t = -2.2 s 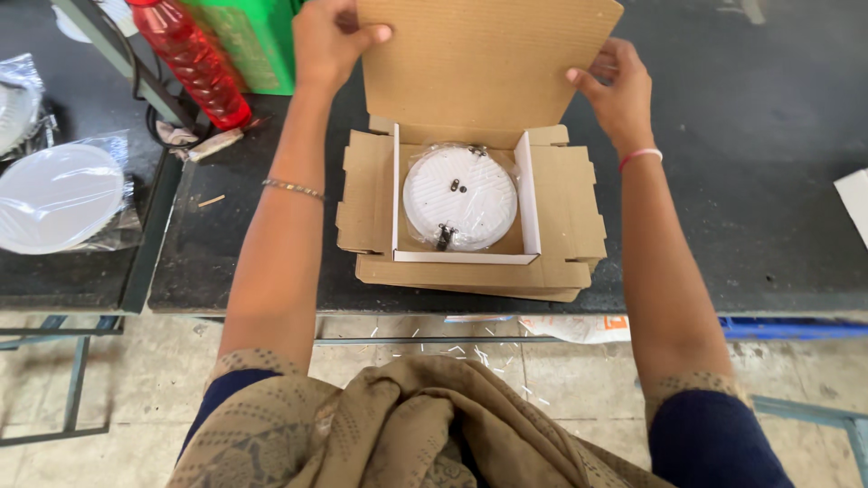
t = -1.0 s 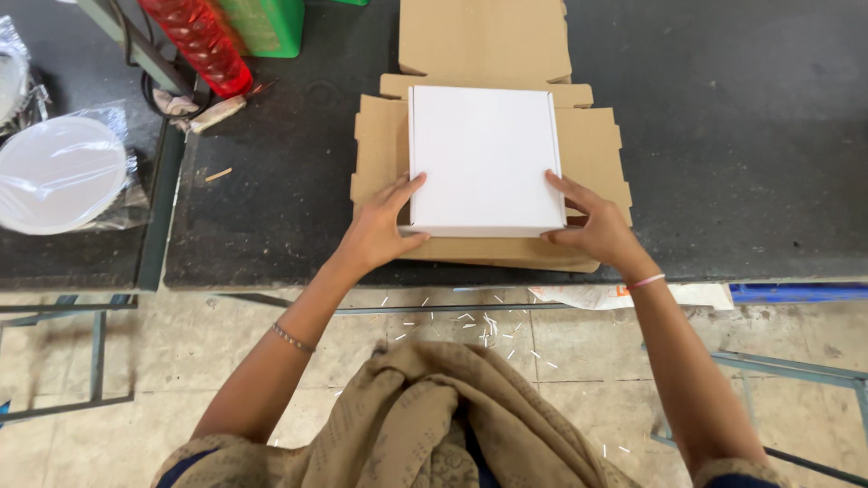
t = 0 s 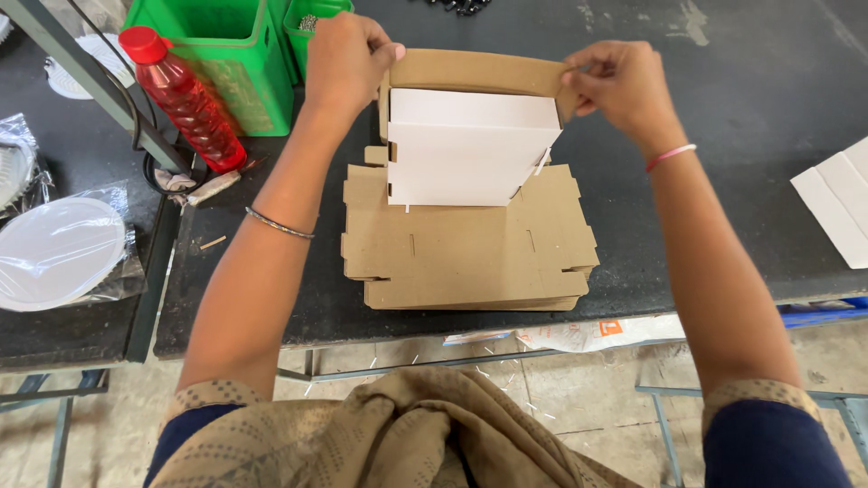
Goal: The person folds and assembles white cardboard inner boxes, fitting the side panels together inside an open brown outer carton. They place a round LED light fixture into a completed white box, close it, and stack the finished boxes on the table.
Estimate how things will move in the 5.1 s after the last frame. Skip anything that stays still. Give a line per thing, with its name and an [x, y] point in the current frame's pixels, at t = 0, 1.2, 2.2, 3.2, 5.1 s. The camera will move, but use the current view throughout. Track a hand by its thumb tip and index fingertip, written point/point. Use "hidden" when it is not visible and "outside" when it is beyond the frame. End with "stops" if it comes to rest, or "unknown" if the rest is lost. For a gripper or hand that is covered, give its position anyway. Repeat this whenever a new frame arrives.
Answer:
white cardboard box with LED light: [469, 142] [467, 142] [471, 145] outside hidden
left hand: [400, 48]/[388, 54] [399, 90]/[392, 87] [442, 136]/[405, 90] [535, 284]/[520, 243] [338, 308]/[315, 289]
right hand: [567, 75]/[566, 66] [562, 111]/[563, 94] [494, 269]/[488, 268] outside [726, 199]/[724, 199]

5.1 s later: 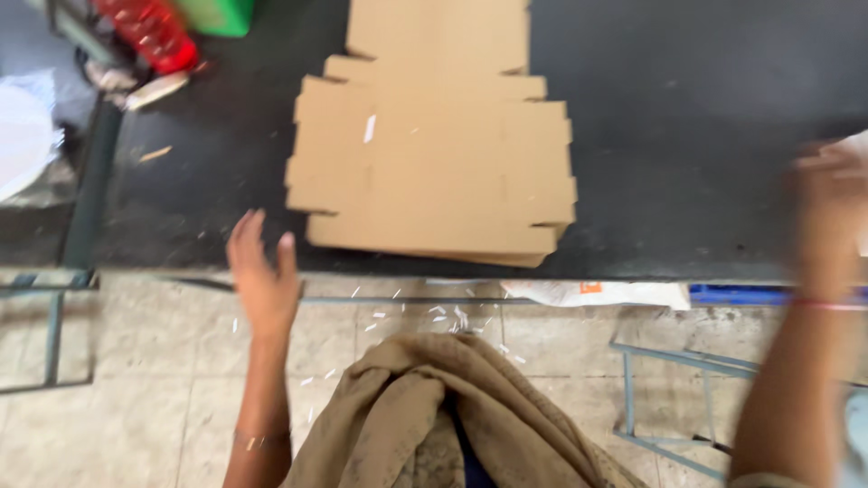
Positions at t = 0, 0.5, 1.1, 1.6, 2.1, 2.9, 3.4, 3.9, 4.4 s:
foldable brown and white cardboard box blank: [434, 149] [451, 153] [435, 155] [437, 150] [439, 134] [446, 155] [444, 152] [443, 149] [437, 156]
left hand: [290, 238]/[265, 216] [350, 199]/[304, 173] [305, 194]/[293, 175] [353, 216]/[312, 187] [319, 225]/[291, 212] [447, 230]/[431, 191] [378, 82]/[383, 101] [409, 118]/[419, 94] [380, 22]/[386, 63]
right hand: [732, 164]/[730, 164] [369, 148]/[377, 109] [417, 273]/[409, 264] [554, 183]/[596, 169] [576, 181]/[590, 158] [463, 204]/[478, 178] [523, 97]/[516, 104] [474, 123]/[485, 100] [544, 50]/[516, 91]

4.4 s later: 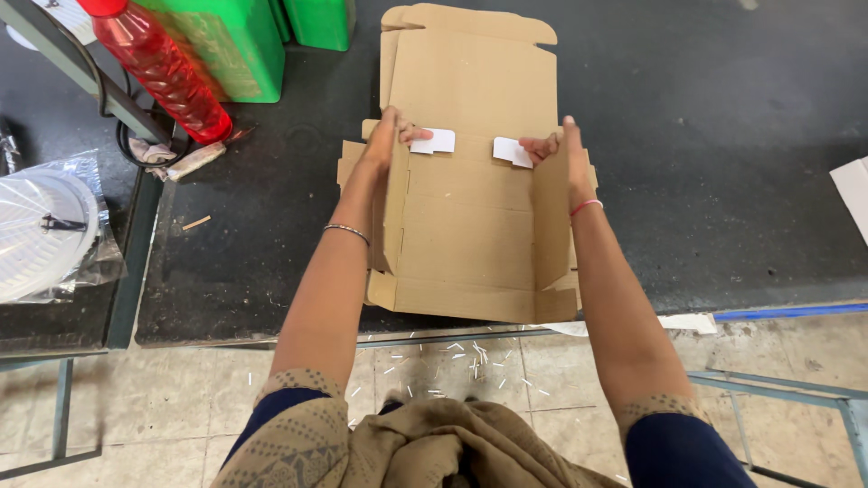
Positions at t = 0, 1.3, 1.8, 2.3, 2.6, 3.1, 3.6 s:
foldable brown and white cardboard box blank: [469, 203] [453, 215] [468, 203] [471, 210] [477, 205] [488, 209] [481, 216]
left hand: [408, 83]/[413, 120] [409, 284]/[410, 249] [332, 161]/[359, 152] [366, 116]/[409, 130] [392, 151]/[391, 145] [420, 175]/[398, 160] [414, 186]/[398, 156]
right hand: [567, 100]/[540, 138] [490, 292]/[475, 275] [518, 278]/[511, 270] [504, 285]/[498, 278] [502, 279]/[486, 267] [458, 299]/[454, 285] [424, 294]/[448, 260]

